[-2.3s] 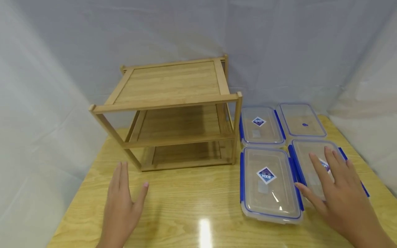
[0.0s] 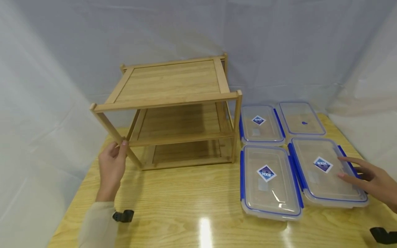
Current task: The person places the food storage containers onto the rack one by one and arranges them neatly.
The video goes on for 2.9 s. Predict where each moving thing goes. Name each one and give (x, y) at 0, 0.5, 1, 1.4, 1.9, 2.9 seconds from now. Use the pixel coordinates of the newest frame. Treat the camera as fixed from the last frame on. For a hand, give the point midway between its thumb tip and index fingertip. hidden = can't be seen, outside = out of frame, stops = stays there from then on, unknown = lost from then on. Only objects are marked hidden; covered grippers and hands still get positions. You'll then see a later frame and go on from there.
large clear food container with blue clips: (326, 172) (327, 172) (329, 173) (335, 173) (338, 165) (313, 109)
right hand: (329, 163) (330, 160) (333, 161) (338, 163) (348, 158) (328, 103)

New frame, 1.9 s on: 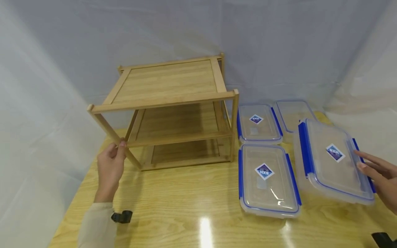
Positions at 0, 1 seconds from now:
large clear food container with blue clips: (334, 162) (308, 106)
right hand: (344, 155) (323, 101)

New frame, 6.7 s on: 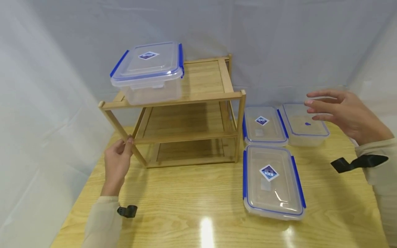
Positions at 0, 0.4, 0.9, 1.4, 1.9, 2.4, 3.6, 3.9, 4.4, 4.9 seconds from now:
clear food container with blue vent on lid: (306, 124) (306, 124) (306, 124) (306, 124) (306, 124) (304, 123) (307, 125) (308, 124) (309, 113) (311, 98)
right hand: (299, 102) (315, 110) (321, 118) (318, 123) (315, 123) (312, 126) (317, 127) (318, 126) (321, 118) (325, 104)

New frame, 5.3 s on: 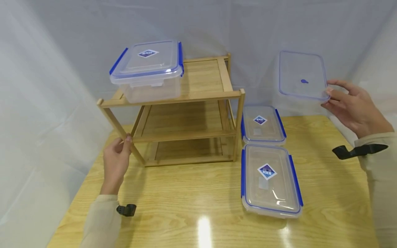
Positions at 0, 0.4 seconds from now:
clear food container with blue vent on lid: (302, 80) (291, 60)
right hand: (316, 88) (310, 68)

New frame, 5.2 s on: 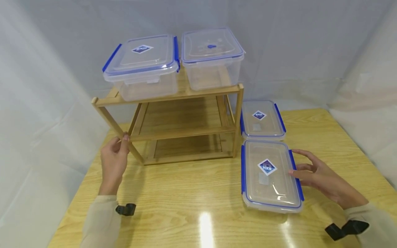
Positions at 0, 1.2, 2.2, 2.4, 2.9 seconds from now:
shallow clear food container with blue clips: (271, 176) (271, 177) (271, 176) (270, 178) (262, 182)
right hand: (282, 158) (279, 161) (281, 160) (281, 160) (272, 158)

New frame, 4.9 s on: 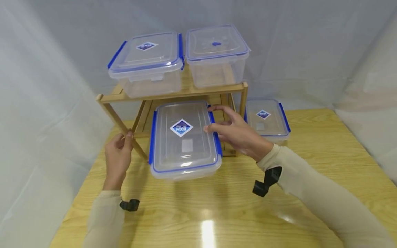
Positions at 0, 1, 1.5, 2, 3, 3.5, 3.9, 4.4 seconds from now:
shallow clear food container with blue clips: (185, 139) (172, 126) (169, 122) (167, 120) (162, 117) (159, 115) stops
right hand: (202, 119) (192, 107) (188, 107) (184, 106) (179, 112) (179, 114) (180, 122) (191, 139)

